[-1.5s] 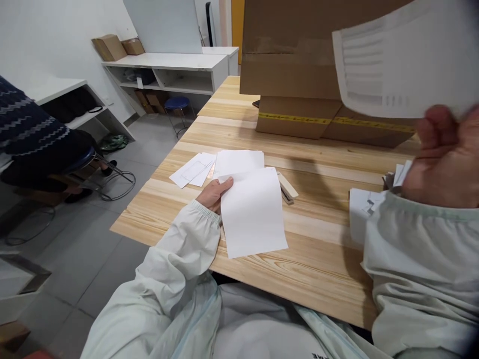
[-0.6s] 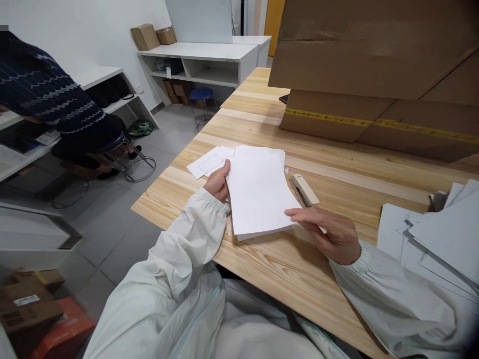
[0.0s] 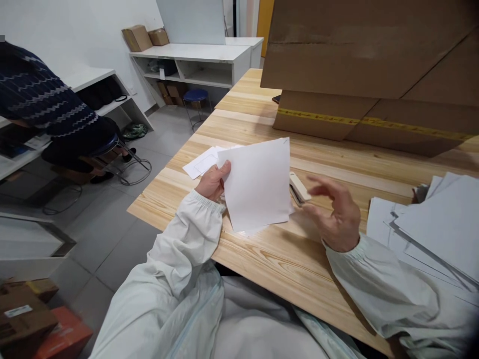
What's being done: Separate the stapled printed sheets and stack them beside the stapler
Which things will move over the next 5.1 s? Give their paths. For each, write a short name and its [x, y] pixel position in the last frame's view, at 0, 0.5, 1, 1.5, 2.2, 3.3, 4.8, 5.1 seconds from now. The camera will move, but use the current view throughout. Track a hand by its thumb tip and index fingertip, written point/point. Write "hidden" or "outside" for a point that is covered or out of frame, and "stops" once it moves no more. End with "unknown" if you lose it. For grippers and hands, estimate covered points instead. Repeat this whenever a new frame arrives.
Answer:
white sheet with printed table: [256, 184] [295, 199] [307, 202] [315, 214] [326, 232] [337, 250] [314, 260] [321, 261]
left hand: [234, 159]/[238, 157] [270, 194]/[269, 177] [279, 201]/[276, 193] [283, 208]/[275, 193] unknown
right hand: [298, 206]/[308, 181] [303, 211]/[302, 208] [308, 215]/[316, 207] [307, 223]/[315, 214] [350, 224]/[347, 211] [314, 180]/[306, 175] [272, 173]/[270, 173] [351, 203]/[341, 193]

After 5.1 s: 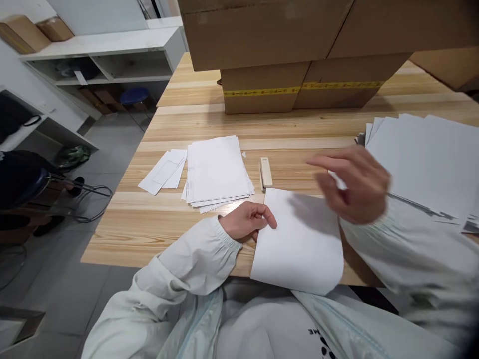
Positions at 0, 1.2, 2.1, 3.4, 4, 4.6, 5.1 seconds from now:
white sheet with printed table: [299, 239] [402, 177] stops
white sheet with short title: [217, 170] [217, 170] [217, 170] [204, 163] [206, 161] [210, 164] [212, 167]
left hand: [273, 226]/[275, 229] [230, 195]/[228, 186] [237, 195]/[232, 181] [219, 165]/[222, 183] [223, 170]/[217, 176] [202, 182]/[199, 165] [219, 182]/[221, 172]
right hand: [309, 176]/[298, 168] [327, 180]/[318, 172] [253, 203]/[247, 195] [224, 171]/[219, 173] [229, 171]/[223, 167] [233, 181]/[233, 152] [229, 177]/[222, 172]

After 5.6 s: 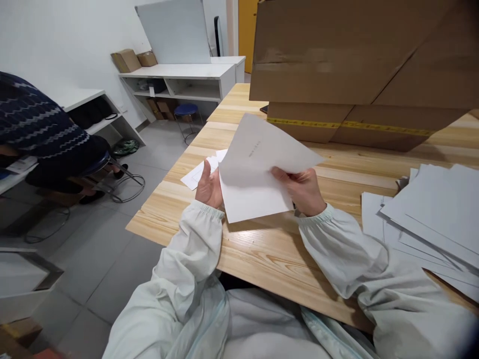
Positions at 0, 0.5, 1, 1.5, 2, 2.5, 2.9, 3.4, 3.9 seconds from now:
white sheet with short title: [262, 152] [356, 83] [426, 83] [272, 160] [251, 180] [319, 183] [331, 213] [334, 221] [336, 264]
plain white sheet: [253, 199] [256, 197] [260, 204] [253, 210] [247, 222] hidden hidden hidden hidden
left hand: [210, 155]/[233, 156] [245, 181]/[247, 173] [246, 186]/[250, 178] [235, 170]/[243, 169] [224, 161]/[233, 160] [277, 200]/[276, 194] [301, 208]/[291, 196] [311, 209]/[290, 179] [307, 247]/[309, 243]
right hand: [272, 169]/[271, 168] [354, 123]/[353, 151] [431, 110]/[435, 117] [294, 171]/[286, 162] [272, 190]/[261, 187] [314, 220]/[314, 200] [314, 227]/[320, 214] [343, 226]/[348, 210] [345, 243]/[350, 216]

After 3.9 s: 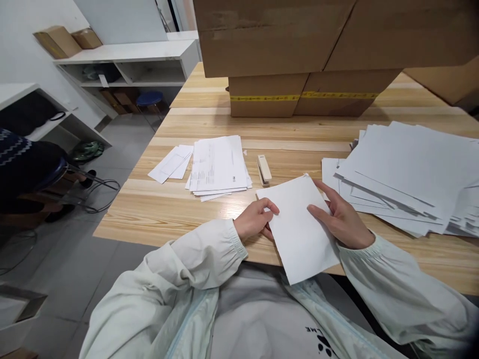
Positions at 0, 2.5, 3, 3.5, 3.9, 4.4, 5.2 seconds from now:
white sheet with short title: [301, 226] [373, 157] stops
left hand: [276, 217]/[277, 213] [236, 187]/[234, 174] [233, 183]/[231, 174] [225, 178]/[226, 178] [225, 159]/[222, 178] [228, 165]/[224, 173] [218, 163]/[221, 169]

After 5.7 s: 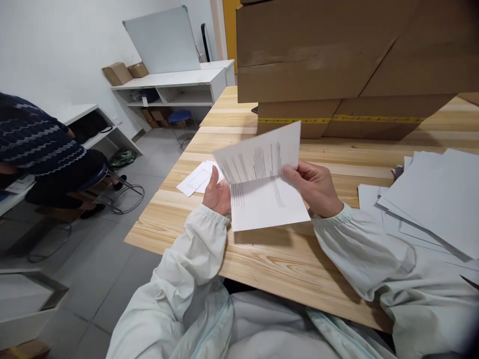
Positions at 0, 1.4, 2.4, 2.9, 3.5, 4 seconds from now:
printed sheet with logo: [258, 155] [419, 69] [262, 183] [333, 211] [345, 210] [349, 259]
left hand: [216, 163]/[241, 165] [257, 191]/[257, 193] [240, 175]/[246, 178] [292, 210]/[291, 198] [315, 198]/[305, 190] [312, 241]/[303, 215]
right hand: [283, 169]/[282, 178] [406, 107]/[408, 121] [302, 180]/[298, 163] [318, 222]/[316, 215] [326, 219]/[319, 211] [354, 246]/[348, 222]

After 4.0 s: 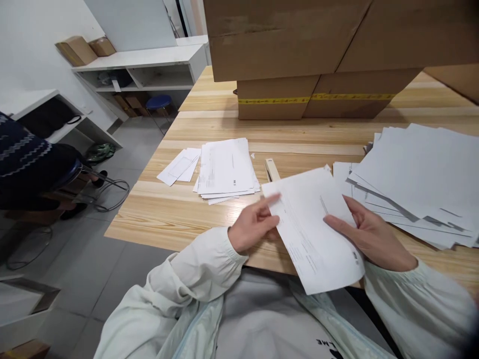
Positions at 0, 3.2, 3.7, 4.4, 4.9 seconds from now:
printed sheet with logo: [314, 227] [398, 165] stops
printed cover sheet: [226, 167] [226, 167] [226, 167] [226, 167] [222, 158]
left hand: [286, 216]/[281, 194] [241, 187]/[238, 183] [240, 186]/[239, 181] [243, 187]/[240, 181] [236, 176]/[235, 181]

